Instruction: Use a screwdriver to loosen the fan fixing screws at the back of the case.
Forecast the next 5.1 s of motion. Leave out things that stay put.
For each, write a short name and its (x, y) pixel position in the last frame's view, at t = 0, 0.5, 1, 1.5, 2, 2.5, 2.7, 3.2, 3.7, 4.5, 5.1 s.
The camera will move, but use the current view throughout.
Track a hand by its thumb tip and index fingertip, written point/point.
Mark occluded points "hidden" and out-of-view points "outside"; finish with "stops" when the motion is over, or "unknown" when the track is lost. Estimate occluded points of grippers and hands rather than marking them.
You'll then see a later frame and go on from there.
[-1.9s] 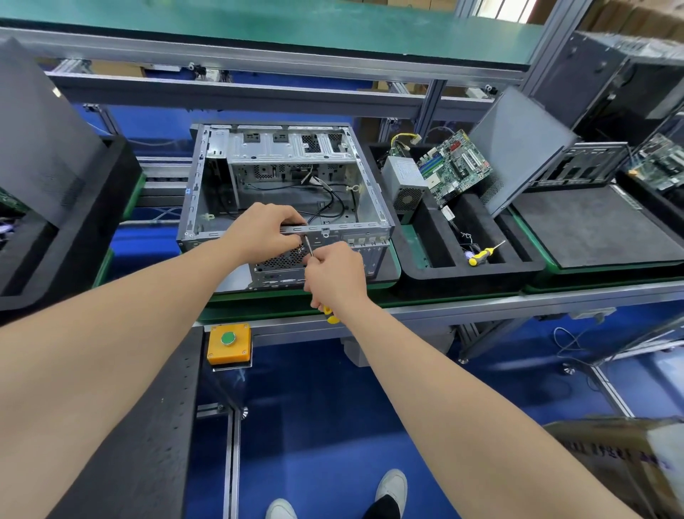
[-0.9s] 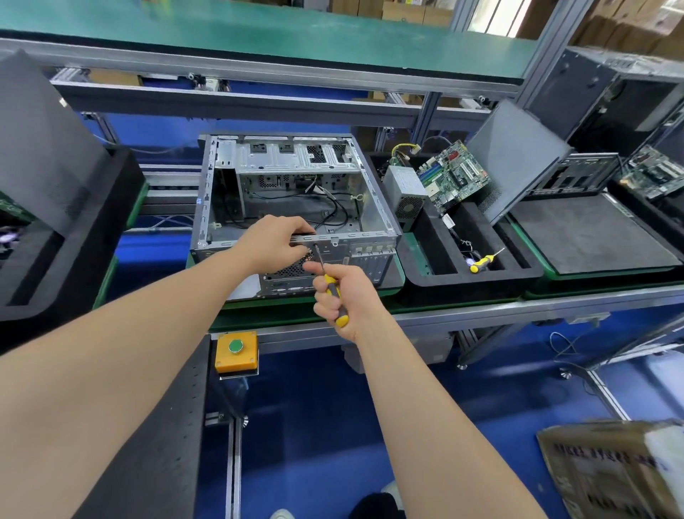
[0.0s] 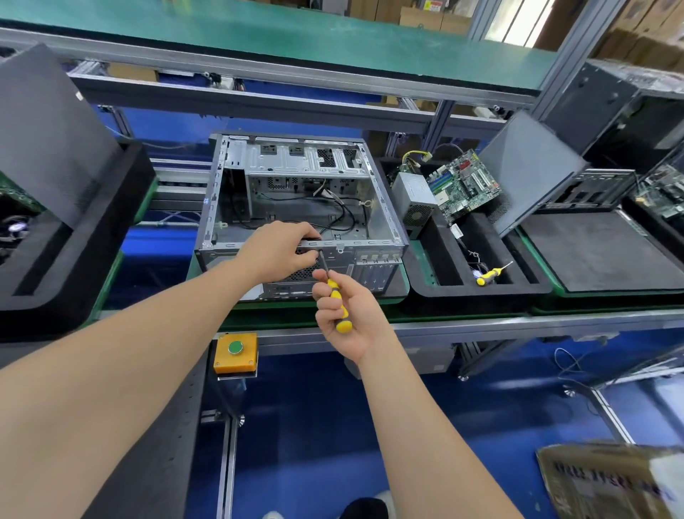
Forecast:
yellow and gray screwdriver: (336, 294) (328, 276) (339, 301) (327, 279) (338, 301) (339, 297) (332, 303) (335, 300) (336, 299) (336, 299) (330, 276)
right hand: (325, 275)/(311, 278) (330, 282)/(332, 293) (328, 283)/(316, 286) (332, 286)/(322, 299) (336, 292)/(313, 299) (327, 280)/(320, 282) (325, 287)/(317, 296) (337, 287)/(315, 298) (325, 283)/(313, 283) (324, 280)/(307, 281) (336, 280)/(335, 296)

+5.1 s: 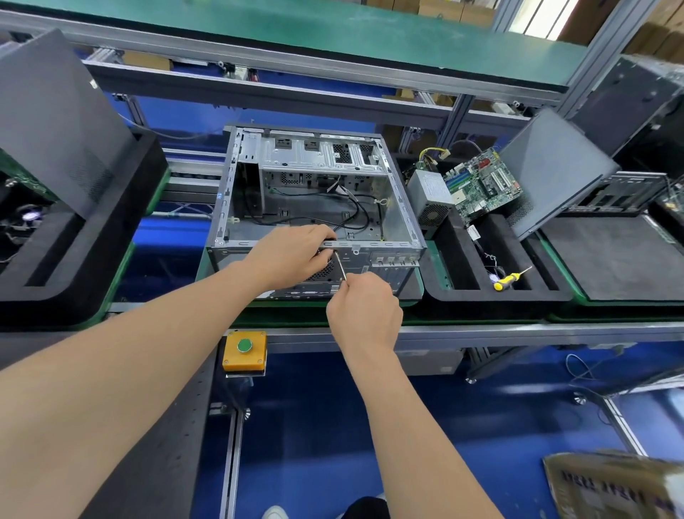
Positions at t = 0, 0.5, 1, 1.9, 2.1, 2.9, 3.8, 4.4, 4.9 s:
yellow and gray screwdriver: (345, 278) (355, 299) (345, 278) (347, 302) (342, 281) (348, 294) (355, 298) (345, 278) (357, 297)
right hand: (352, 283)/(350, 300) (341, 278)/(327, 282) (347, 283)/(348, 303) (348, 283)/(332, 291) (344, 282)/(344, 294) (348, 284)/(336, 294) (343, 276)/(324, 271) (349, 280)/(341, 295) (340, 276)/(330, 277)

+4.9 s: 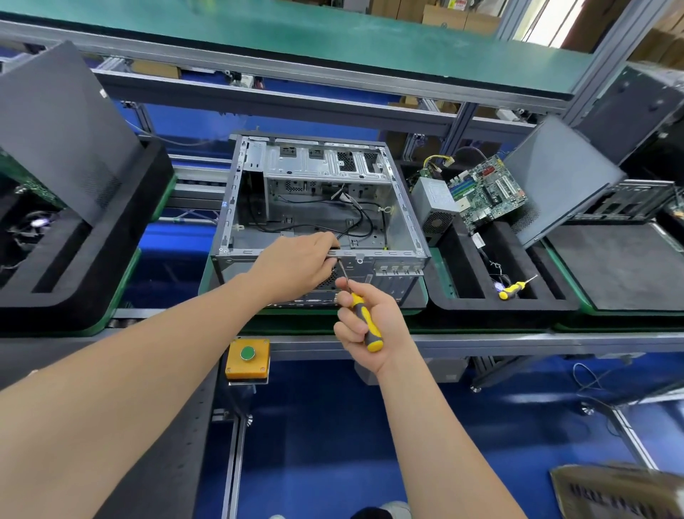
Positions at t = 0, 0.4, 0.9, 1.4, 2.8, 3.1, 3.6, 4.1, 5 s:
yellow and gray screwdriver: (360, 307) (352, 302) (352, 311) (350, 292) (351, 309) (356, 310) (346, 290) (358, 304) (353, 312)
right hand: (344, 286)/(333, 287) (346, 287)/(343, 296) (341, 289)/(324, 291) (352, 291)/(351, 313) (341, 288)/(325, 289) (346, 291)/(330, 288) (348, 289)/(334, 302) (346, 288)/(335, 287) (342, 291)/(325, 293)

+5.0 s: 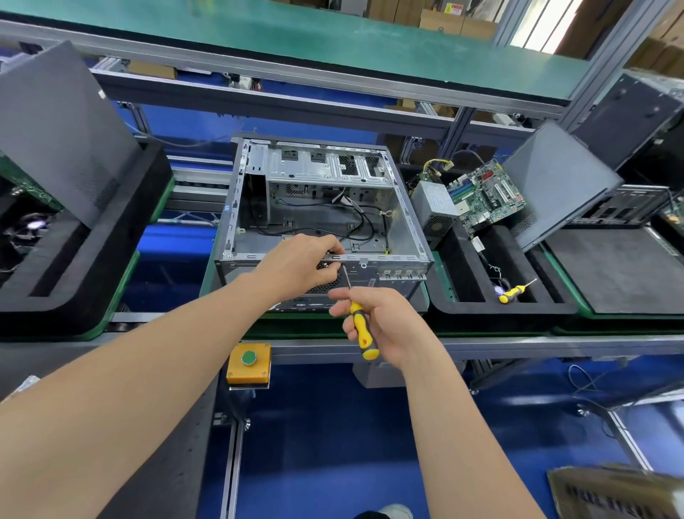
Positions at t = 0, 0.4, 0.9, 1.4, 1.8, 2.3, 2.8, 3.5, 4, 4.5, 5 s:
yellow and gray screwdriver: (358, 317) (356, 322) (359, 319) (349, 323) (354, 322) (354, 320) (357, 319) (359, 323) (374, 332) (487, 315) (503, 277)
left hand: (336, 262)/(339, 250) (338, 263)/(331, 245) (339, 258)/(337, 248) (339, 260)/(337, 247) (338, 260)/(337, 249) (328, 257)/(333, 239) (343, 264)/(348, 278) (348, 270)/(356, 271) (356, 280)/(363, 280) (453, 294)/(462, 299) (461, 277)/(463, 277)
right hand: (347, 296)/(330, 298) (345, 297)/(336, 296) (352, 294)/(332, 297) (339, 301)/(333, 298) (342, 299)/(342, 294) (347, 294)/(326, 295) (350, 299)/(332, 304) (343, 304)/(339, 304) (363, 319)/(354, 320) (468, 293)/(466, 292) (490, 279)/(489, 280)

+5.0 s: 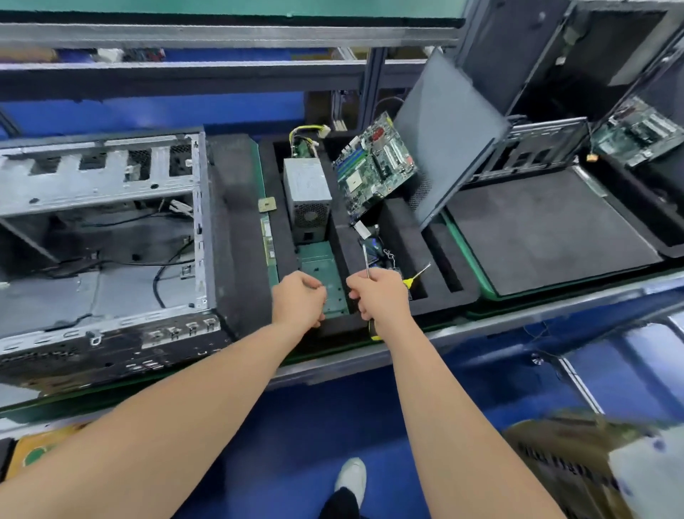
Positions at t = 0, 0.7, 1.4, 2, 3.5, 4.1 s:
yellow and gray screwdriver: (369, 280) (327, 245) (18, 391) outside outside outside
left hand: (319, 289)/(320, 288) (295, 229)/(307, 213) outside outside outside outside
right hand: (354, 286)/(351, 288) (321, 224)/(304, 225) outside outside outside outside

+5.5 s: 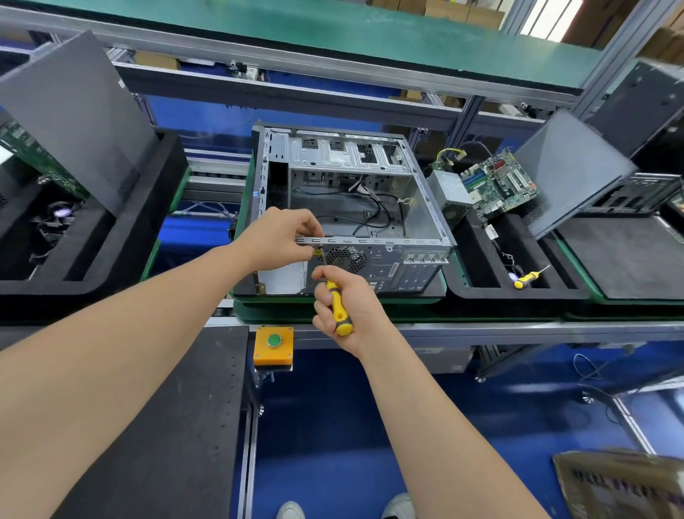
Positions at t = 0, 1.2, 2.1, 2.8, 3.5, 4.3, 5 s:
yellow and gray screwdriver: (336, 296) (338, 297) (332, 299) (328, 269) (338, 296) (334, 272) (349, 291)
right hand: (322, 275)/(313, 281) (324, 272)/(310, 272) (324, 276)/(314, 283) (331, 278)/(327, 277) (326, 271)/(316, 278) (339, 274)/(332, 277) (333, 272)/(321, 270)

